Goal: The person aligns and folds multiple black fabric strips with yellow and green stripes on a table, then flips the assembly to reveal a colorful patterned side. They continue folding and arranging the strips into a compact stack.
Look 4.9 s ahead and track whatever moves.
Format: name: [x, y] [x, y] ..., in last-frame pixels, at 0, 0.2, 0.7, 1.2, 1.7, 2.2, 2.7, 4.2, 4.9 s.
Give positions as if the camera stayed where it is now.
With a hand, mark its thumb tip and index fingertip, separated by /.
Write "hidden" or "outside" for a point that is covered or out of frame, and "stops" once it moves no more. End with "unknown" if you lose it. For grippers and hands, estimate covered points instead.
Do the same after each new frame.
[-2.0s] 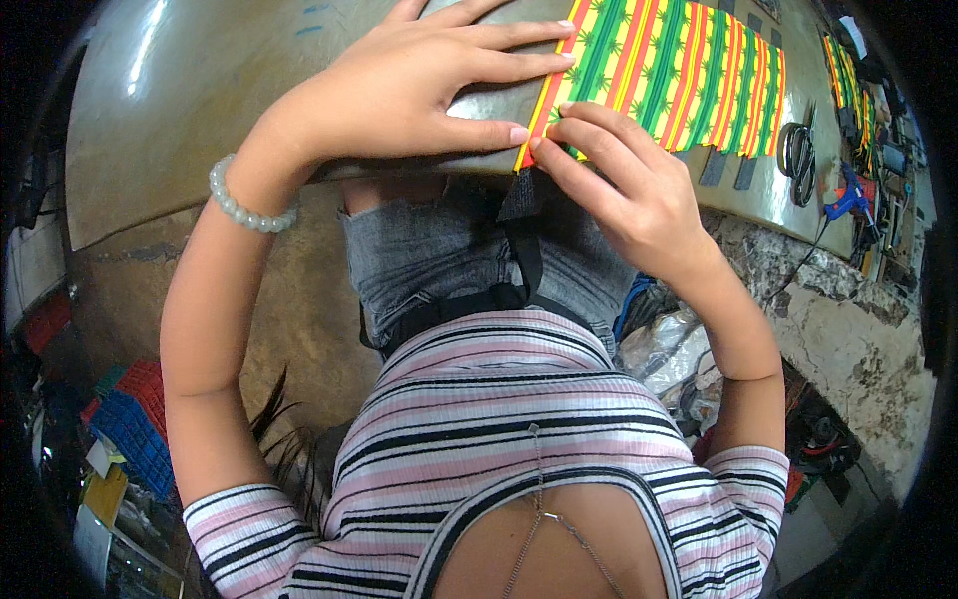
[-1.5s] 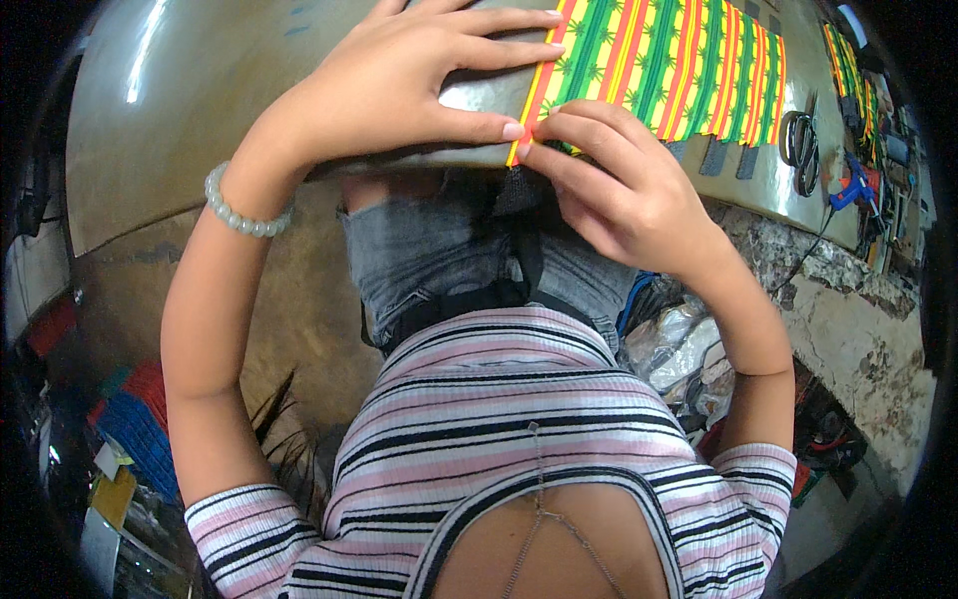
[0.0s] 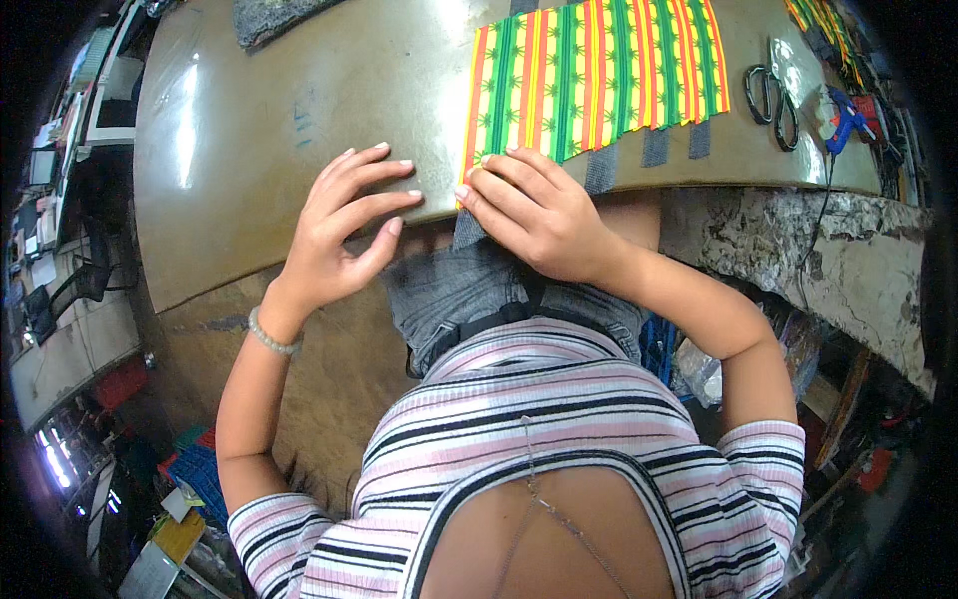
colorful striped fabric panel with black webbing strips: [591, 87] [604, 82] [604, 82] [619, 142] [582, 99] [570, 112] [570, 112] [518, 76] [474, 109]
left hand: [385, 220]/[407, 201] [401, 167]/[430, 130] [430, 149]/[482, 67] [469, 210]/[481, 189] [427, 206]/[426, 113] [434, 206]/[437, 113] [427, 208]/[430, 116] [222, 89]/[218, 84] [347, 136]/[322, 95]
right hand: [494, 226]/[474, 195] [490, 226]/[461, 191] [614, 256]/[607, 100] [691, 199]/[680, 160] [534, 199]/[533, 185] [493, 21]/[503, 23] [576, 14]/[569, 6] [776, 38]/outside [597, 102]/[602, 49]

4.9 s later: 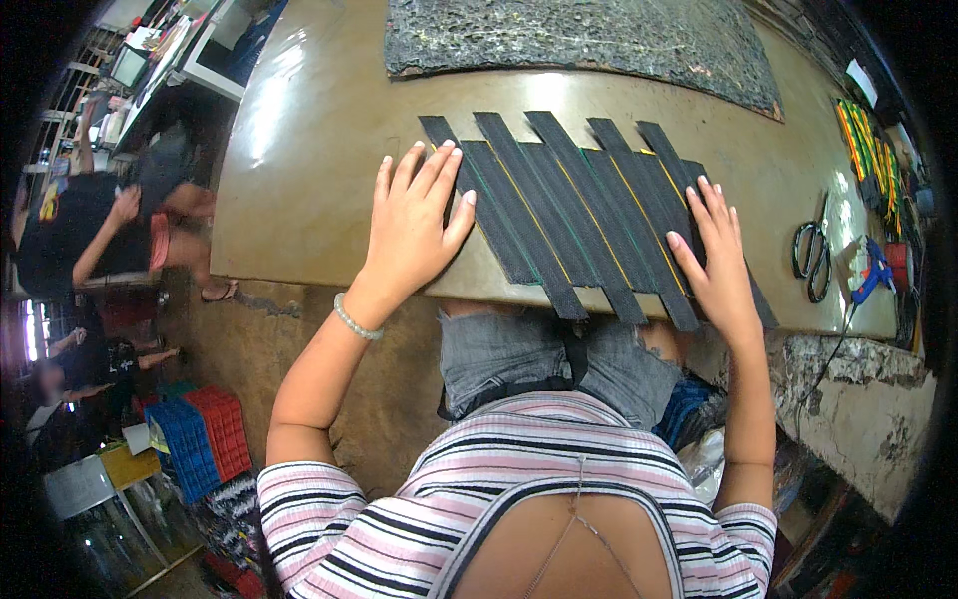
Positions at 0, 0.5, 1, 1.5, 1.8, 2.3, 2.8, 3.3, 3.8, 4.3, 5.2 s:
colorful striped fabric panel with black webbing strips: [581, 219] [578, 223] [576, 223] [590, 215] [606, 211] [605, 212] [605, 212] [606, 215] [589, 206] [581, 213] [584, 222]
left hand: [465, 200]/[454, 154] [467, 177]/[397, 125] [476, 178]/[428, 136] [482, 187]/[446, 156] [480, 186]/[450, 154] [476, 188]/[453, 149] [480, 193]/[459, 150] [491, 182]/[444, 136] [487, 181]/[429, 128] [489, 187]/[431, 131] [481, 190]/[434, 152]
right hand: [674, 237]/[691, 190] [527, 138]/[512, 113] [481, 166]/[456, 154] [491, 172]/[463, 157] [486, 178]/[458, 164] [512, 194]/[475, 186] [510, 190]/[476, 172] [480, 160]/[464, 145] [461, 137]/[464, 131] [453, 137]/[456, 134] [449, 144]/[453, 137]

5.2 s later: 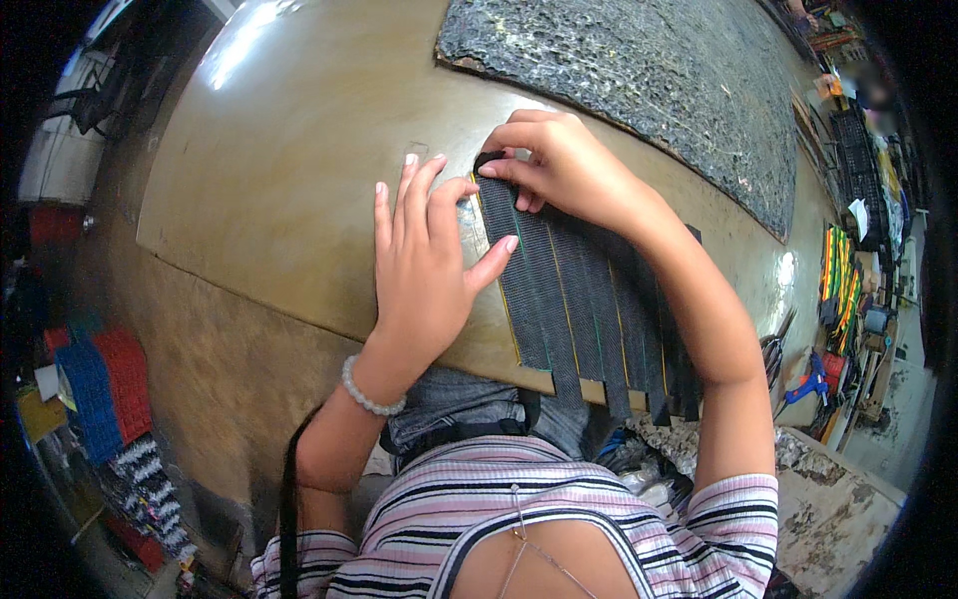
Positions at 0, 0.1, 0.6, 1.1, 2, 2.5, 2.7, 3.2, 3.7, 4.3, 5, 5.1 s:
colorful striped fabric panel with black webbing strips: [590, 297] [587, 297] [584, 291] [603, 275] [650, 336] [650, 336] [650, 336] [616, 406] [576, 287] stops
large rough gray board: [651, 75] [651, 75] [651, 75] [651, 75] [651, 75] [651, 75] [651, 75] [651, 75] [693, 44] [668, 50] [703, 301] [674, 286]
left hand: [504, 241]/[465, 178] [503, 242]/[474, 187] [496, 243]/[482, 194] [458, 200]/[460, 158] outside [444, 421]/[517, 342] [452, 360]/[512, 304] [483, 376]/[512, 376] [445, 0]/outside outside/[435, 10] [183, 94]/[196, 68] [186, 147]/[174, 97]
right hand: [484, 172]/[488, 162] [482, 173]/[488, 162] [477, 171]/[487, 158] [480, 259]/[488, 196] unknown

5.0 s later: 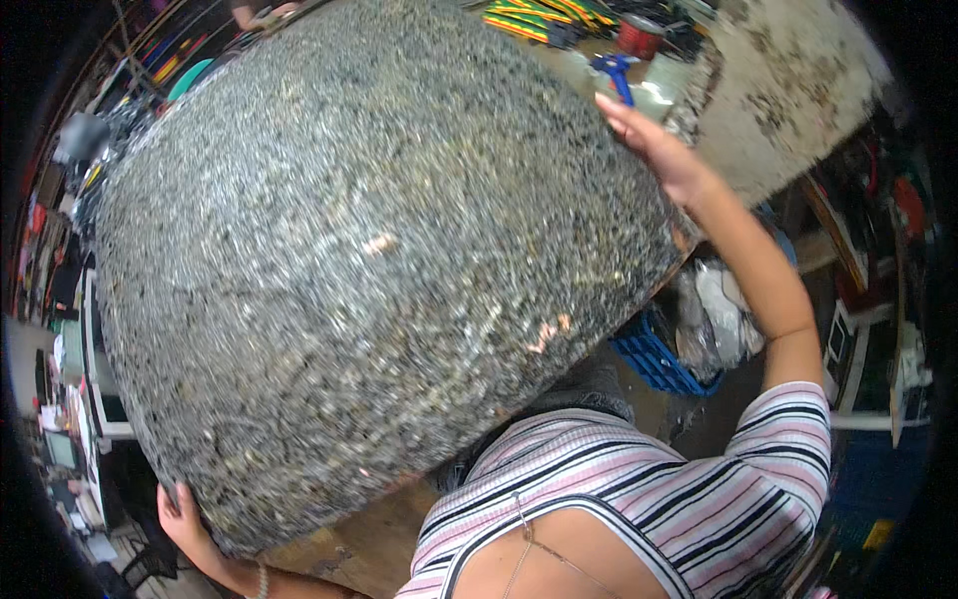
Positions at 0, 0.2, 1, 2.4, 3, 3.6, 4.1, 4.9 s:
large rough gray board: [367, 262] [362, 271] [698, 297] [769, 267] [760, 259] [672, 270] [662, 283] [662, 283]
left hand: [175, 472]/[170, 462] [202, 491]/[178, 482] [610, 523]/[628, 490] [786, 330]/[822, 296] [750, 339]/[785, 303] [606, 369]/[613, 353] [589, 374]/[593, 364] [585, 362]/[590, 355]
right hand: [596, 92]/[563, 117] [628, 196]/[617, 236] [678, 295]/[671, 281] [744, 328]/[742, 310] [801, 196]/[798, 186] [724, 234]/[707, 222] [739, 213]/[727, 203] [740, 179]/[729, 180]

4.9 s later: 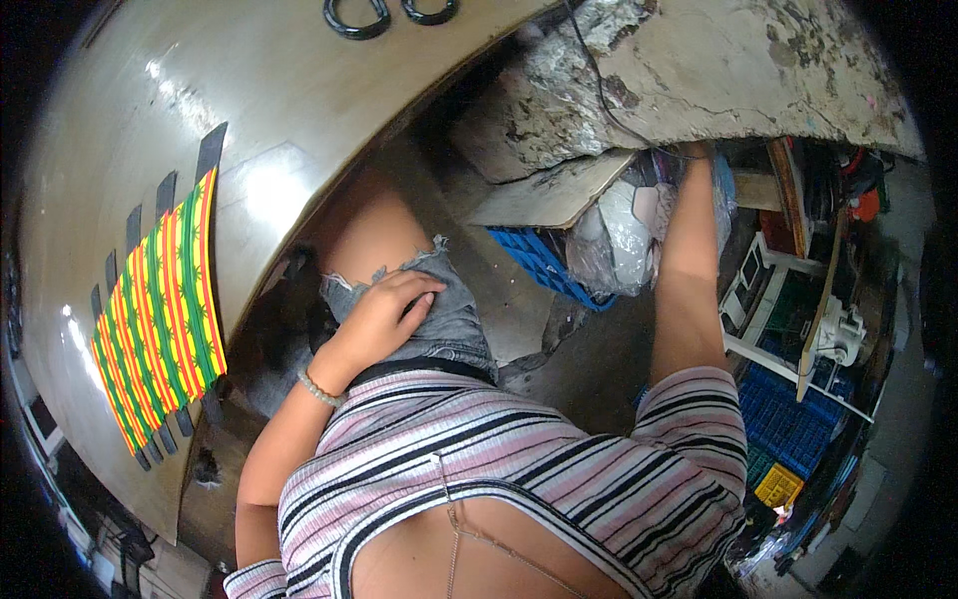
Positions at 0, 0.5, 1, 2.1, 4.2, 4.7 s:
left hand: [429, 301]/[439, 289] [423, 304]/[436, 292] [426, 296]/[438, 286] [449, 320]/[464, 310] unknown
right hand: [689, 87]/[672, 82] [690, 75]/[675, 74] [696, 95]/[682, 94] [612, 158]/[623, 157] unknown

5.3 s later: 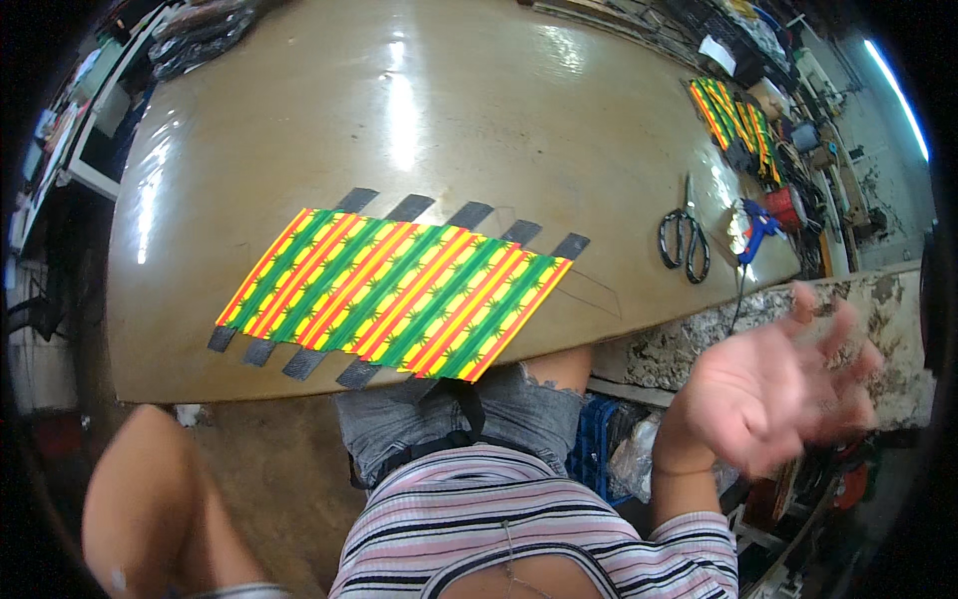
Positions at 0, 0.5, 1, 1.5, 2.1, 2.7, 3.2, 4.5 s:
colorful striped fabric panel with black webbing strips: [392, 294] [392, 294] [392, 294] [392, 294] [392, 294] [389, 303] [405, 336] [429, 310]
left hand: [127, 382]/[91, 291] [328, 246]/[323, 214] [311, 257]/[279, 210] [458, 281]/[460, 221] [456, 248]/[453, 218] [512, 314]/[525, 269] [522, 374]/[547, 328] [549, 269]/[531, 271]
right hand: [784, 461]/[856, 393] [625, 316]/[628, 295] [792, 318]/[824, 355] [663, 282]/[614, 223] [582, 278]/[591, 268] [560, 311]/[577, 311] [560, 351]/[542, 369] [564, 262]/[555, 270]

